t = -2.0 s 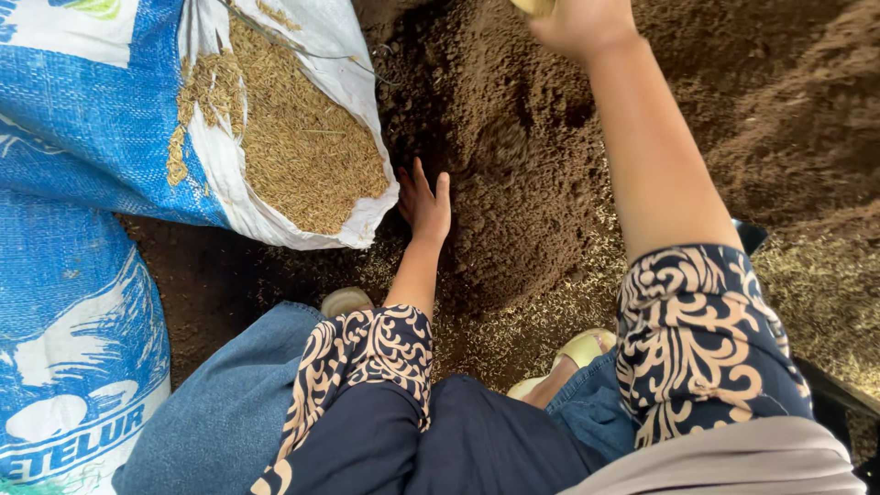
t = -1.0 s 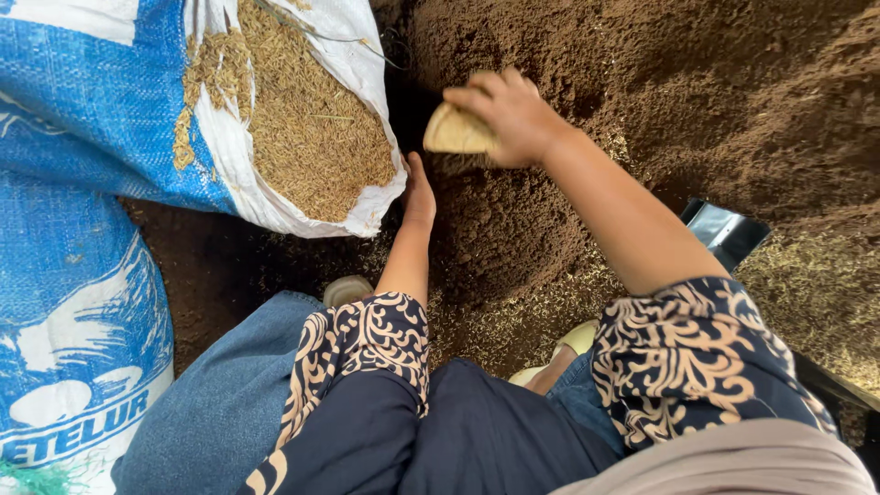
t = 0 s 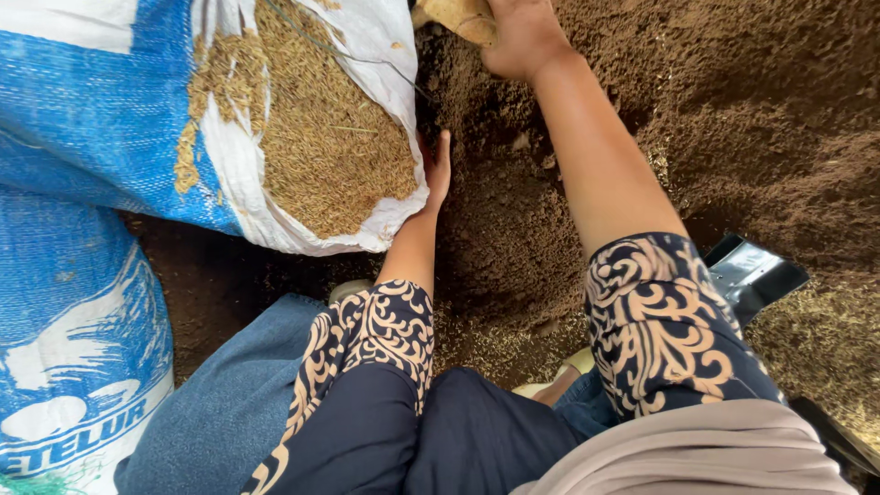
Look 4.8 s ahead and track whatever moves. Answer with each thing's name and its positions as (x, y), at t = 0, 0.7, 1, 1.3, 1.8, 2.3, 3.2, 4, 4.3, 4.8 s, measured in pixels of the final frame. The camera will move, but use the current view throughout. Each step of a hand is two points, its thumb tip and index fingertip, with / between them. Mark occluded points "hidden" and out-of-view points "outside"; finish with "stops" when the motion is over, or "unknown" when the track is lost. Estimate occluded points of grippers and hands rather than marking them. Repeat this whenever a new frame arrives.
yellow curved plastic scoop: (459, 15) (517, 161) (582, 31) (586, 36) (524, 146) (633, 138) (669, 196) stops
left hand: (446, 134)/(411, 123) (448, 182)/(437, 170) (449, 147)/(415, 125) (461, 141)/(427, 117) (451, 147)/(452, 134) (514, 204)/(488, 165) (449, 215)/(439, 198) (424, 184)/(443, 186) (397, 169)/(395, 166) (375, 136)/(312, 107)
right hand: (493, 47)/(475, 2) (545, 184)/(523, 130) (599, 75)/outside (605, 66)/(619, 8) (566, 182)/(537, 116) (638, 182)/(701, 137) (535, 215)/(564, 201) (301, 157)/(294, 108) (423, 183)/(411, 170) (484, 187)/(476, 163)

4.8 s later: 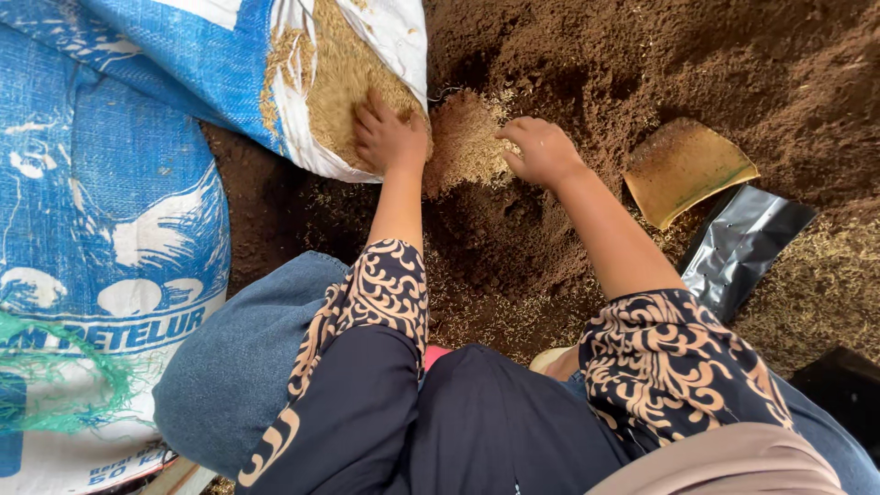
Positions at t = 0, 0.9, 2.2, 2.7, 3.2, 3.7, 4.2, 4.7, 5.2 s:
pile of rice husks: (467, 144) (511, 147) (521, 165) (500, 166) (523, 164) (522, 164) (530, 162) (527, 164) (524, 167)
left hand: (415, 111)/(364, 87) (435, 158)/(411, 166) (431, 111)/(388, 92) (532, 149)/(515, 131) (441, 174)/(412, 176) (471, 142)/(463, 144) (501, 137)/(494, 118) (389, 88)/(347, 62) (493, 138)/(481, 124)
right hand: (507, 152)/(500, 133) (461, 145)/(463, 114) (520, 142)/(517, 134) (537, 132)/(533, 126) (550, 177)/(551, 169) (578, 154)/(576, 142) (553, 164)/(560, 146) (543, 150)/(561, 127) (544, 149)/(560, 130)

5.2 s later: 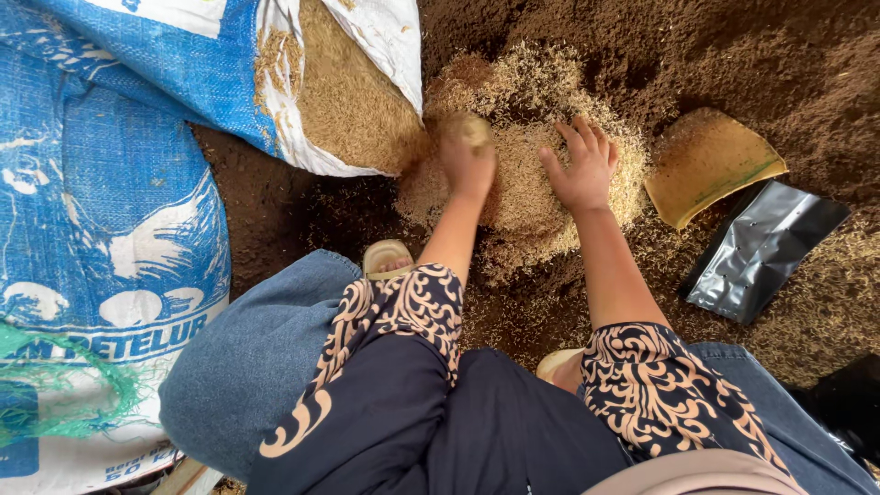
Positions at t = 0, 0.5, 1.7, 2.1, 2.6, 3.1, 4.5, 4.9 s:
yellow curved plastic scoop: (710, 165) (710, 165) (710, 165) (710, 165) (710, 165) (744, 160) (752, 167) (752, 167)
pile of rice husks: (523, 165) (519, 166) (527, 159) (527, 159) (518, 155) (531, 166) (537, 174) (545, 171)
left hand: (490, 135)/(478, 121) (478, 157)/(477, 154) (392, 99)/(347, 81) (431, 128)/(394, 109) (548, 158)/(531, 134) (448, 162)/(410, 158) (478, 151)/(453, 154) (526, 137)/(513, 143)
right hand: (543, 146)/(560, 124) (542, 155)/(544, 138) (580, 126)/(584, 114) (566, 126)/(572, 116) (592, 165)/(588, 153) (677, 193)/(689, 192) (644, 180)/(627, 181) (633, 161)/(607, 160)

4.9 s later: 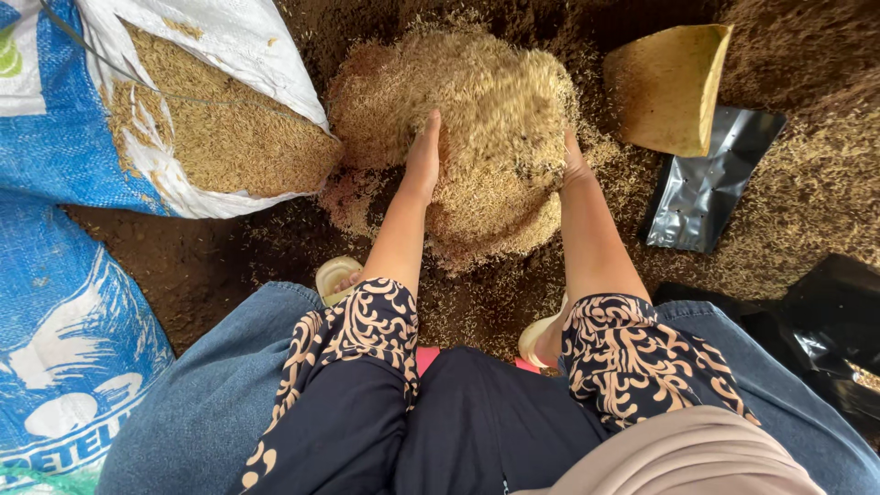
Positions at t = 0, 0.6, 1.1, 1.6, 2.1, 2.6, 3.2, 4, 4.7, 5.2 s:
pile of rice husks: (467, 138) (465, 135) (466, 127) (466, 123) (473, 132) (478, 130) (472, 129) (470, 118) (463, 106) (445, 129)
left hand: (432, 108)/(429, 115) (390, 150)/(357, 154) (408, 138)/(388, 143) (409, 118)/(414, 121) (421, 166)/(384, 181) (426, 105)/(409, 116) (439, 185)/(411, 206) (406, 178)/(371, 191) (452, 126)/(432, 147) (374, 129)/(362, 129)
right hand: (556, 103)/(534, 106) (564, 130)/(579, 133) (533, 114)/(536, 110) (542, 87)/(552, 95) (553, 169)/(554, 183) (563, 91)/(546, 100) (512, 188)/(529, 204) (551, 162)/(573, 165) (516, 113)/(521, 131) (471, 74)/(468, 75)

